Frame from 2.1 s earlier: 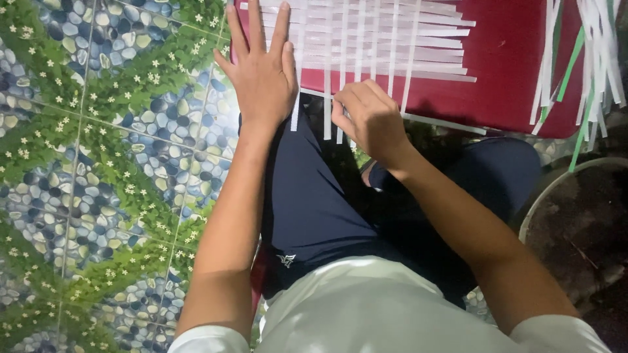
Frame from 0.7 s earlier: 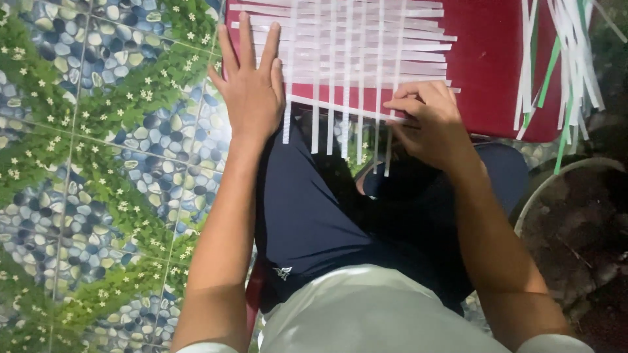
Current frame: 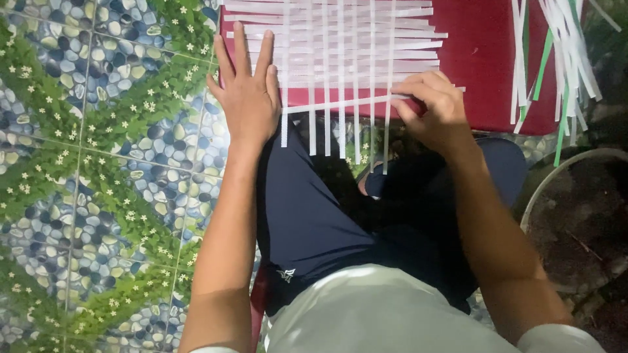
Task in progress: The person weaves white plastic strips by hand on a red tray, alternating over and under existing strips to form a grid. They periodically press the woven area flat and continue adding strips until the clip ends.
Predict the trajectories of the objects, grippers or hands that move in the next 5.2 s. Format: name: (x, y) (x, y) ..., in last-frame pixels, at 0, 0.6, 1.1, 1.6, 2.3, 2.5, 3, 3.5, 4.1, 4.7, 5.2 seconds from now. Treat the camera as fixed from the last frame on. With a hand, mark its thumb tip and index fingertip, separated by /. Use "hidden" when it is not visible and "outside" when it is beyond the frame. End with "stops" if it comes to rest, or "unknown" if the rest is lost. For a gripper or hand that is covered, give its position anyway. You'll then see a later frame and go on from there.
white plastic strip: (369, 100) (369, 97) (369, 94) (368, 88) (364, 91) (363, 90) (355, 87) (353, 84) (342, 83) stops
left hand: (270, 65)/(269, 30) (275, 64)/(270, 29) (276, 61)/(272, 29) (275, 62)/(272, 28) outside outside (316, 13)/outside (314, 10)/outside (307, 12)/outside (307, 11)/outside (307, 10)/outside
right hand: (391, 102)/(393, 90) (390, 96)/(392, 90) (398, 92)/(399, 91) (392, 86)/(397, 87) (380, 102)/(394, 14) (380, 99)/(396, 12) (377, 90)/(395, 1) (367, 92)/(381, 4) (345, 84)/(361, 2) (344, 84)/outside (356, 88)/outside

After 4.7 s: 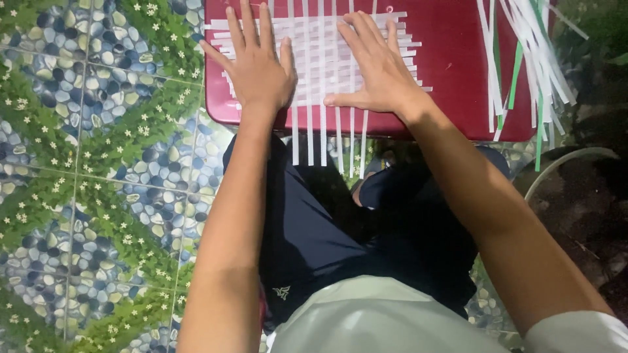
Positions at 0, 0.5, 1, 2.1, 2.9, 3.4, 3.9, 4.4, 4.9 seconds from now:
right hand: (325, 103)/(338, 24) (336, 107)/(355, 19) (364, 113)/(373, 13) (375, 91)/(367, 39) (375, 77)/(365, 66) (365, 96)/(358, 52) (369, 107)/(358, 28) (349, 106)/(343, 27) (356, 85)/(371, 26)

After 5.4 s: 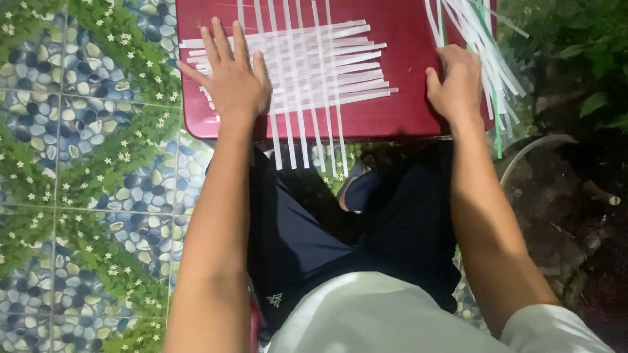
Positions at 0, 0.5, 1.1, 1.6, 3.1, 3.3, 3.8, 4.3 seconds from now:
white plastic strip: (432, 22) (433, 23) (432, 45) (397, 143) (393, 154) (391, 151) (387, 152) (382, 152)
left hand: (257, 53)/(236, 20) (314, 119)/(309, 155) (324, 162)/(320, 175) (332, 162)/(341, 169) (338, 166)/(330, 184) (343, 171)/(330, 187) (343, 176)/(326, 184) (330, 163)/(324, 191)
right hand: (430, 68)/(438, 51) (454, 63)/(448, 56) (454, 93)/(456, 93) (442, 168)/(434, 159) (437, 169)/(427, 163) (432, 165)/(421, 158) (427, 162)/(418, 154) (430, 160)/(416, 149)

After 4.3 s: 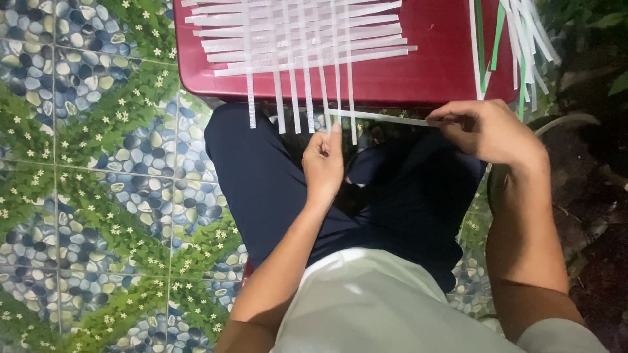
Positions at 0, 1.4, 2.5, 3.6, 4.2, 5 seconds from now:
white plastic strip: (391, 119) (364, 112) (354, 108) (343, 105) (341, 105) (339, 100)
left hand: (334, 128)/(326, 159) (308, 127)/(300, 139) (309, 121)/(296, 148) (270, 114)/(295, 133) (270, 114)/(293, 131) (263, 94)/(245, 105)
right hand: (444, 130)/(430, 118) (415, 125)/(406, 112) (400, 117)/(394, 109) (394, 114)/(387, 107) (386, 114)/(380, 108) (391, 107)/(383, 99)

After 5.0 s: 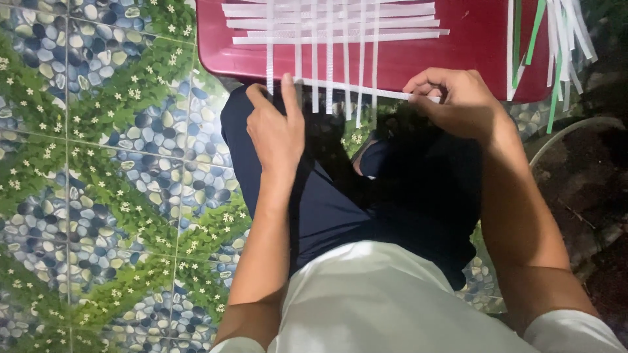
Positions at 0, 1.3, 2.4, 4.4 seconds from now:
white plastic strip: (363, 89) (353, 83) (351, 81) (340, 51)
left hand: (288, 79)/(266, 89) (283, 91)/(267, 103) (299, 98)/(270, 110) outside
right hand: (418, 100)/(410, 92) (402, 93)/(397, 90) (398, 90)/(394, 89) (386, 56)/(388, 49)

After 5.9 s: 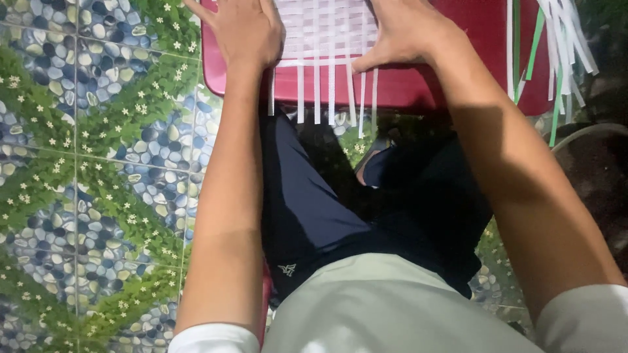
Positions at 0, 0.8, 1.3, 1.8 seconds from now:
left hand: outside (256, 6)/(261, 26) (255, 19)/(260, 38) (257, 19)/(260, 39)

